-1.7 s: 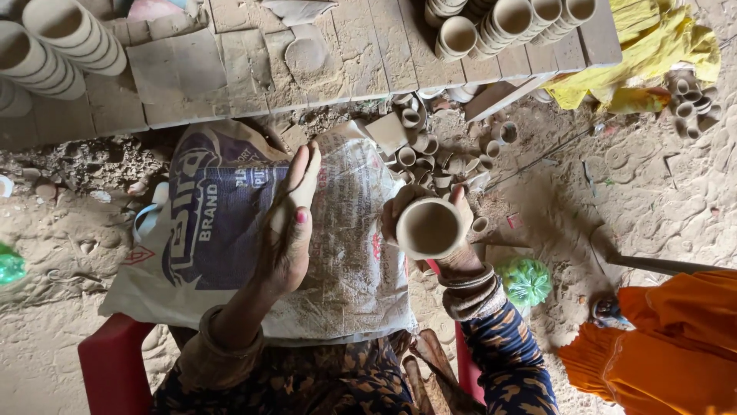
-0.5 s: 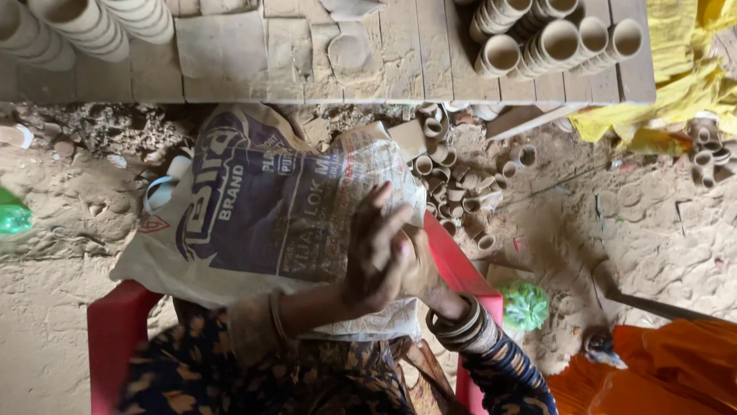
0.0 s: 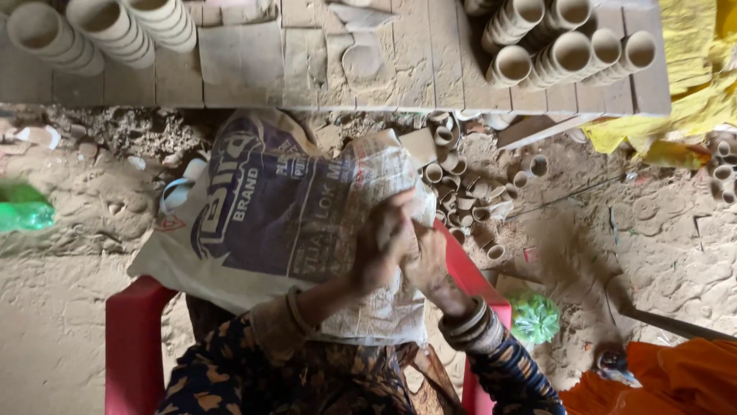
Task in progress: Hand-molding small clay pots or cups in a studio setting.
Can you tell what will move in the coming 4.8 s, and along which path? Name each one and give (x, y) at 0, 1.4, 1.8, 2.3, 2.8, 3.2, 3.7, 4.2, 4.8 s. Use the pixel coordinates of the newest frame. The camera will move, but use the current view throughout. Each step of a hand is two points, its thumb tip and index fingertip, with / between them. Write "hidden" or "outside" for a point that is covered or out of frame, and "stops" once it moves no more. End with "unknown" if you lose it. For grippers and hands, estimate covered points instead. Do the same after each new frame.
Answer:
small ribbed clay cup: hidden (427, 256) (410, 259) (379, 265) (411, 238) (408, 246) (388, 224) (429, 231) (401, 247)
beige piece of sandpaper: hidden (400, 242) (393, 230) (386, 219) (340, 212) (336, 219) (368, 243) (390, 216) hidden
left hand: (402, 228)/(409, 201) (423, 234)/(434, 222) (422, 209)/(431, 203) (386, 200)/(401, 198) (334, 184)/(359, 164) (350, 212)/(368, 168) (348, 198)/(380, 179) (394, 232)/(402, 196) (369, 176)/(374, 146)
right hand: (397, 227)/(397, 231) (413, 238)/(410, 226) (405, 246)/(400, 218) (401, 255)/(383, 230) (405, 263)/(409, 221) (395, 279)/(399, 224) (377, 249)/(416, 196) (401, 250)/(435, 212) (388, 257)/(412, 224)

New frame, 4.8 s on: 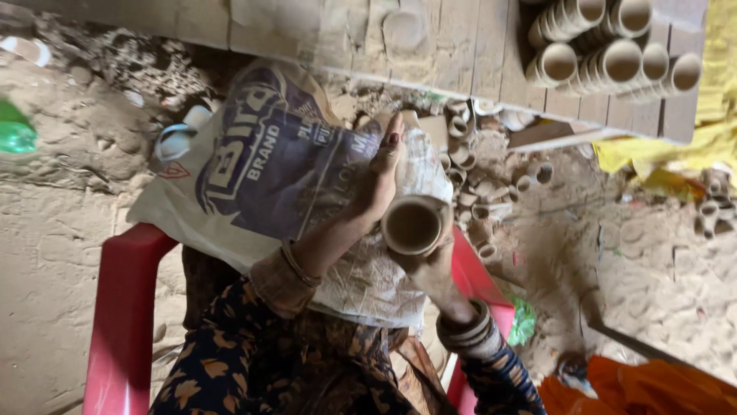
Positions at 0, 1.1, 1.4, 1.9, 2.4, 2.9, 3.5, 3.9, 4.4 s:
small ribbed clay cup: (413, 226) hidden hidden (387, 221) (398, 206) (416, 210) (411, 208) (407, 207) (402, 205)
beige piece of sandpaper: hidden (407, 200) (411, 209) (397, 199) (381, 190) (397, 204) (390, 195) (386, 188) (380, 180)
left hand: (392, 145)/(398, 113) (415, 209)/(415, 173) (421, 209)/(422, 173) (359, 161)/(371, 138) (383, 191)/(393, 157) (405, 203)/(413, 179) (404, 211)/(407, 174) (404, 201)/(406, 181) (374, 183)/(394, 168)
right hand: (397, 235)/(430, 204) (415, 221)/(409, 223) (411, 222)/(411, 220) (397, 237)/(396, 229) (396, 236)/(396, 218) (403, 225)/(399, 224) (405, 222)/(396, 226) (408, 231)/(398, 220) (410, 229)/(406, 218)

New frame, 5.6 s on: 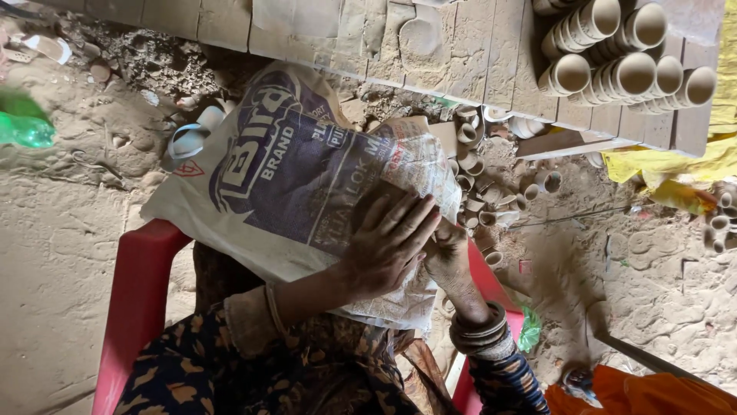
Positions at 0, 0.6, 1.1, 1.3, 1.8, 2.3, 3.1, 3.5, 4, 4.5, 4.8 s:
small ribbed clay cup: hidden (396, 220) (400, 222) (409, 214) (423, 202) (402, 222) (406, 214) (440, 203) (437, 205) (415, 205) (433, 224)
beige piece of sandpaper: (397, 194) (370, 235) (369, 228) (369, 216) (383, 190) (397, 171) (394, 185) (397, 184) (405, 193) (388, 182) (378, 176)
left hand: (423, 234)/(427, 195) (391, 189)/(399, 160) (380, 190)/(400, 185) (369, 176)/(394, 178) (376, 187)/(395, 162) (396, 186)/(399, 145) (382, 176)/(400, 145) (389, 200)/(408, 158) (432, 220)/(423, 188) (395, 168)/(398, 125) (358, 191)/(383, 147)
right hand: (420, 233)/(414, 225) (402, 242)/(401, 230) (415, 242)/(416, 234) (419, 238)/(419, 228) (435, 229)/(435, 209) (405, 236)/(406, 229) (405, 245)/(405, 232) (439, 234)/(447, 214) (428, 231)/(434, 231) (427, 224)/(424, 213) (468, 215)/(435, 194)

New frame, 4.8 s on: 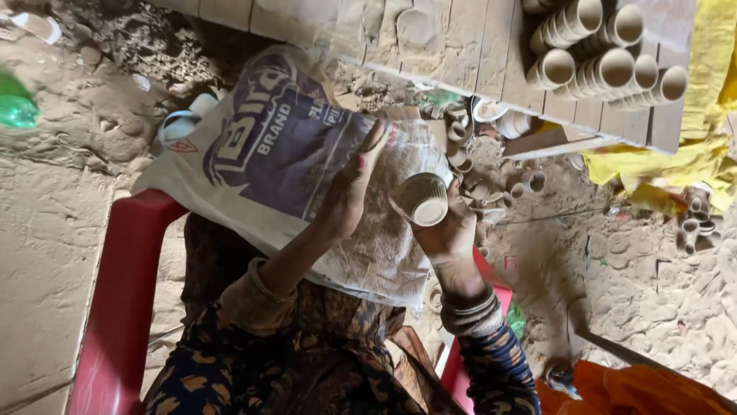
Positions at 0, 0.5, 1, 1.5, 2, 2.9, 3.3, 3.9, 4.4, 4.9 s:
small ribbed clay cup: (424, 201) (431, 207) (437, 212) (431, 214) (420, 208) (398, 197) (404, 192) (366, 230) (379, 232) hidden
beige piece of sandpaper: (373, 150) (371, 164) (369, 179) (387, 210) (384, 201) (371, 231) (370, 195) (345, 254) (369, 250) (368, 256)
left hand: (355, 161)/(377, 126) (436, 246)/(448, 208) (352, 198)/(373, 146) (372, 232)/(396, 188) (433, 249)/(437, 218) (347, 193)/(379, 166) (366, 232)/(369, 181) (354, 177)/(403, 178) (363, 183)/(404, 195) (333, 325)/(363, 288)
right hand: (456, 188)/(426, 175) (464, 188)/(435, 191) (460, 192)/(437, 187) (474, 189)/(447, 185) (455, 190)/(433, 186) (397, 225)/(399, 206) (406, 215)/(407, 200) (387, 251)/(378, 234) (398, 243)/(395, 203) (380, 231)/(383, 203)

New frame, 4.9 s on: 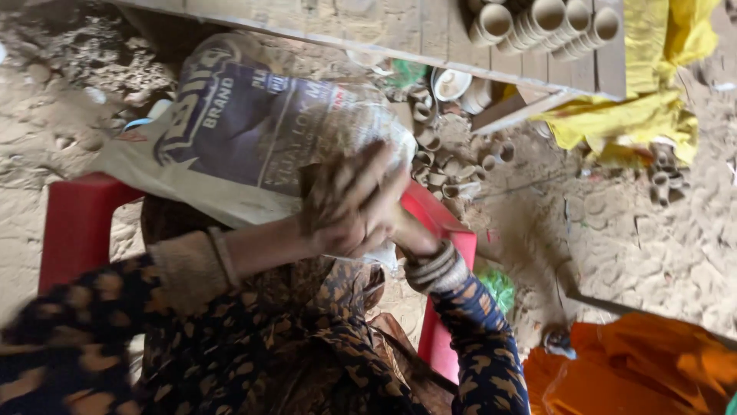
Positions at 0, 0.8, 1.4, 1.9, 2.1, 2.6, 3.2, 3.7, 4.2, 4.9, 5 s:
small ribbed clay cup: hidden hidden (336, 194) hidden hidden hidden hidden (345, 212) (355, 209) (441, 192) (440, 192)
beige piece of sandpaper: (348, 203) (342, 201) (366, 223) (367, 234) (368, 239) (384, 228) (405, 214) (332, 225) (355, 188) (348, 166) (362, 159)
left hand: (310, 237)/(331, 185) (363, 182)/(384, 166) (373, 184)/(393, 166) (369, 264)/(396, 259) (392, 220)/(412, 218) (385, 204)/(398, 234) (419, 202)/(431, 170) (365, 153)/(378, 152) (370, 155)/(382, 149) (347, 158)/(353, 147) (365, 160)/(370, 147)
right hand: (364, 203)/(364, 176) (345, 189)/(336, 172) (343, 187)/(342, 177) (336, 192)/(324, 206) (345, 195)/(340, 195) (327, 211)/(324, 202) (364, 204)/(348, 192) (347, 209)/(347, 196) (347, 216)/(345, 201) (473, 172)/(435, 159) (471, 173)/(435, 160)

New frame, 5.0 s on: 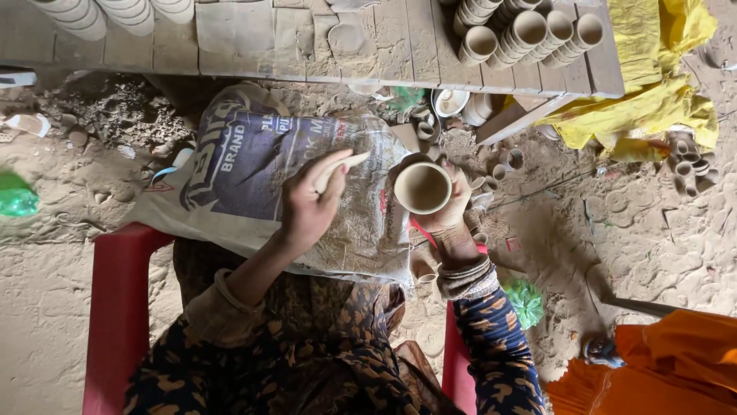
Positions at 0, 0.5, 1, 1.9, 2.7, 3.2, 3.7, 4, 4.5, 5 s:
small ribbed clay cup: (423, 189) (401, 198) (399, 198) (389, 194) (380, 197) (384, 197) (385, 194) (385, 206) (378, 209) (389, 193)
beige piece of sandpaper: (339, 168) (362, 189) (374, 209) (367, 205) (363, 194) (374, 206) (378, 196) (363, 208) (356, 211) hidden
left hand: (342, 169)/(345, 155) (400, 214)/(408, 206) (400, 213)/(400, 201) (384, 221)/(389, 218) (386, 209)/(393, 202) (382, 203)/(382, 209) (384, 199)/(387, 203) (388, 214)/(391, 215) (382, 219)/(382, 223) (386, 193)/(386, 198)
right hand: (449, 166)/(413, 159) (404, 181)/(398, 170) (400, 183)/(392, 173) (381, 187)/(399, 172) (389, 182)/(375, 177) (396, 192)/(386, 185) (401, 178)/(383, 191) (389, 194)/(384, 188) (380, 190)/(374, 193) (396, 190)/(397, 169)

